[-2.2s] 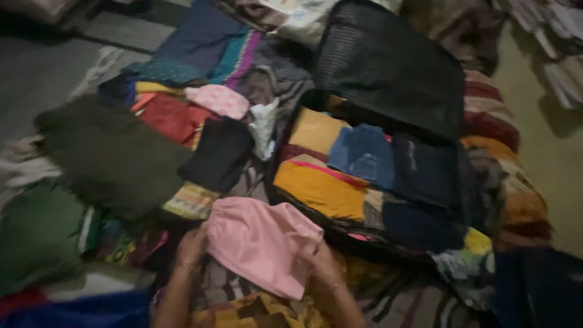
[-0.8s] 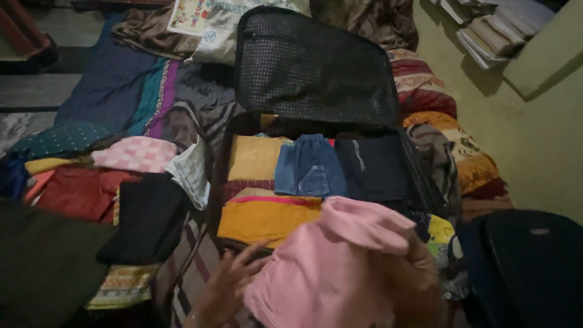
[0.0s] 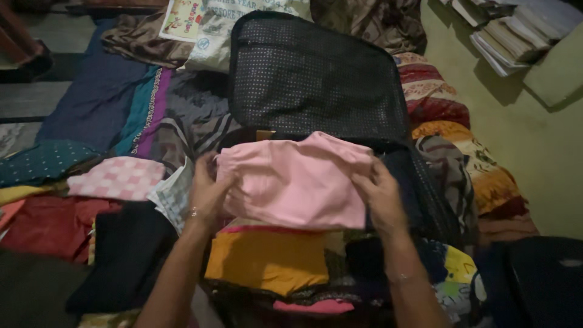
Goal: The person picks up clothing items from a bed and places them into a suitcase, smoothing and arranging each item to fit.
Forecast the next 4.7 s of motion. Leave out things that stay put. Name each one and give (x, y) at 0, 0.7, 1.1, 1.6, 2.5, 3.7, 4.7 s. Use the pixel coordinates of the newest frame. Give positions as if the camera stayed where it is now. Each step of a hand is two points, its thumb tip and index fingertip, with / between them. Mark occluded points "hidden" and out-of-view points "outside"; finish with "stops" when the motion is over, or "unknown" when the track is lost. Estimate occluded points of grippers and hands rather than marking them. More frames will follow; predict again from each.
pink shorts: (293, 182) (280, 183) (272, 186) (262, 192) stops
black garment with red trim: (123, 260) (123, 260) (123, 260) (123, 260) (117, 249) outside outside
left hand: (235, 175)/(217, 154) (262, 191)/(249, 173) (252, 229)/(251, 213) (157, 287)/(150, 275) (130, 287)/(122, 268) outside outside/(217, 292)
right hand: (354, 174)/(356, 152) (294, 200)/(305, 177) (301, 216)/(306, 196) (260, 290)/(268, 264) (261, 294)/(267, 278) (278, 322)/(226, 325) (313, 325)/(312, 277)

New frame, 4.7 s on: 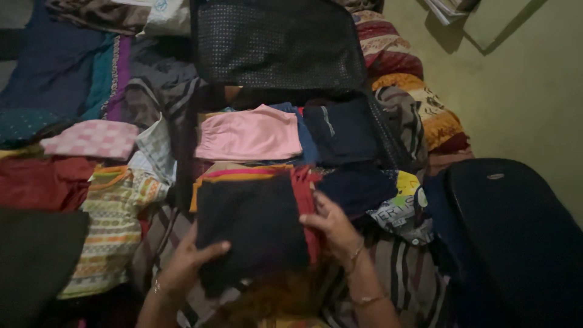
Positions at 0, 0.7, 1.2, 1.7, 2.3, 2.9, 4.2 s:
black garment with red trim: (257, 228) (271, 179) (266, 183) (271, 186) stops
olive green garment: (36, 260) (36, 260) (36, 260) (36, 260) (36, 260) outside (201, 280)
left hand: (227, 246)/(219, 211) (257, 192)/(239, 160) (262, 196)/(245, 170) (247, 224)/(237, 211) (89, 257)/(47, 248) (28, 245)/(26, 248) (225, 292)/(207, 271)
right hand: (302, 219)/(298, 188) (301, 180)/(314, 157) (279, 212)/(292, 166) (274, 211)/(277, 195) (276, 217)/(273, 208) (277, 216)/(273, 207) (264, 270)/(262, 264)

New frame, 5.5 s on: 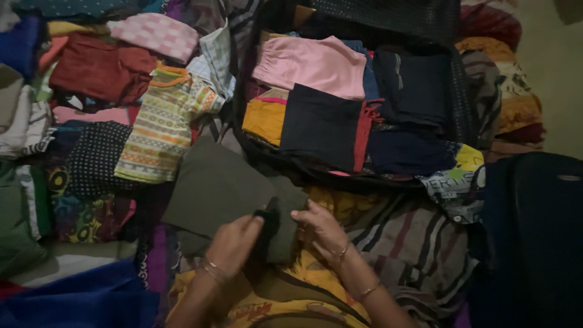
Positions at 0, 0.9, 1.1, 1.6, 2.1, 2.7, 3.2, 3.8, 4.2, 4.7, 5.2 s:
olive green garment: (232, 200) (233, 206) (236, 203) (282, 194) (338, 143) (380, 98) (344, 133) (341, 51) (332, 51) (328, 44) (324, 47)
left hand: (258, 218)/(255, 221) (179, 190)/(163, 193) (174, 193)/(174, 194) (198, 181)/(196, 170) (348, 195)/(348, 174) (269, 123)/(283, 122) (254, 113)/(270, 115) (277, 44)/(274, 30) (313, 50)/(296, 24) (313, 45)/(304, 20) (285, 52)/(255, 47)
right hand: (293, 210)/(287, 201) (281, 232)/(286, 202) (285, 226)/(288, 194) (357, 195)/(360, 162) (363, 170)/(344, 151) (416, 109)/(413, 55) (425, 128)/(423, 101) (400, 62)/(407, 33) (344, 44)/(361, 22) (331, 46)/(346, 26) (349, 43)/(356, 35)

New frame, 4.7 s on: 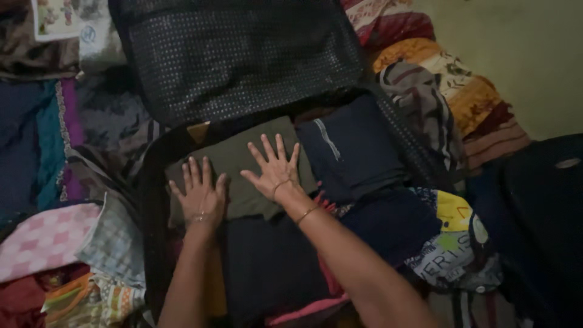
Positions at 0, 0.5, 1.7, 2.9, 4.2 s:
olive green garment: (237, 173) (235, 175) (238, 167) (222, 216) (222, 216)
yellow patterned baby shirt: (96, 302) (96, 302) (96, 302) (96, 302) (119, 319)
left hand: (223, 177)/(202, 156) (199, 194)/(167, 201) (223, 170)/(186, 164) outside/(229, 325) outside
right hand: (241, 172)/(249, 141) (257, 163)/(263, 145) (256, 165)/(258, 142) (255, 326)/(260, 294) outside

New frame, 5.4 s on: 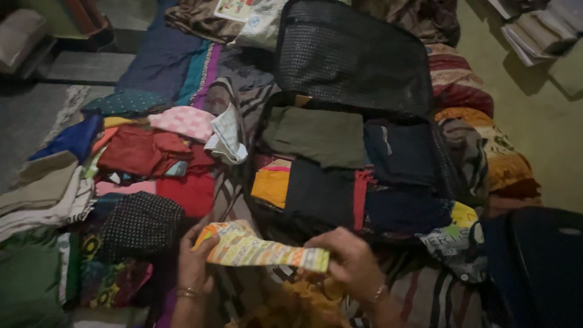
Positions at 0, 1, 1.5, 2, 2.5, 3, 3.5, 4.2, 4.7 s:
yellow patterned baby shirt: (258, 249) (303, 176) stops
black cloth with white dots: (141, 226) (141, 226) (141, 226) (141, 226) (141, 226) (138, 216) (217, 229) (280, 258) (354, 218)
left hand: (214, 236)/(204, 228) (269, 183)/(266, 172) (286, 184)/(274, 166) (289, 194)/(285, 184) (227, 217)/(208, 199) (168, 218)/(151, 202) (198, 237)/(210, 211) (254, 251)/(256, 240) (325, 219)/(316, 198)
right hand: (324, 255)/(313, 245) (349, 199)/(339, 194) (325, 202)/(332, 179) (324, 216)/(331, 198) (330, 214)/(333, 208) (330, 216)/(332, 210) (270, 229)/(271, 206) (298, 247)/(298, 227) (376, 216)/(391, 190)

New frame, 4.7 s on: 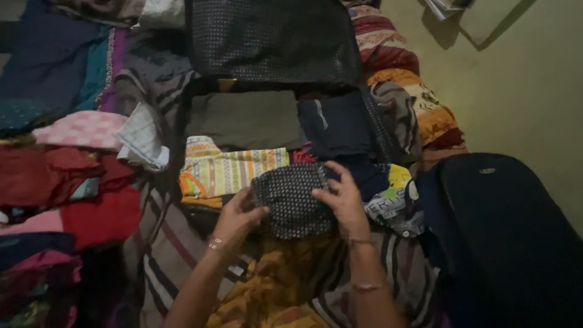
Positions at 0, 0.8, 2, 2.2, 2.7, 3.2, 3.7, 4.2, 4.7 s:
black cloth with white dots: (293, 200) (297, 180) (296, 181) (293, 181) (305, 180) (320, 177) stops
left hand: (265, 209)/(253, 187) (294, 196)/(281, 169) (293, 199)/(280, 168) (293, 196)/(277, 168) (280, 204)/(273, 182) (278, 209)/(264, 186) (269, 212)/(263, 197) (65, 314)/(44, 301) outside
right hand: (314, 193)/(325, 163) (298, 190)/(306, 166) (290, 185)/(297, 162) (290, 188)/(297, 162) (285, 192)/(287, 179) (265, 174)/(270, 153) (262, 188)/(264, 176) (154, 262)/(137, 240) (73, 326)/(23, 309)

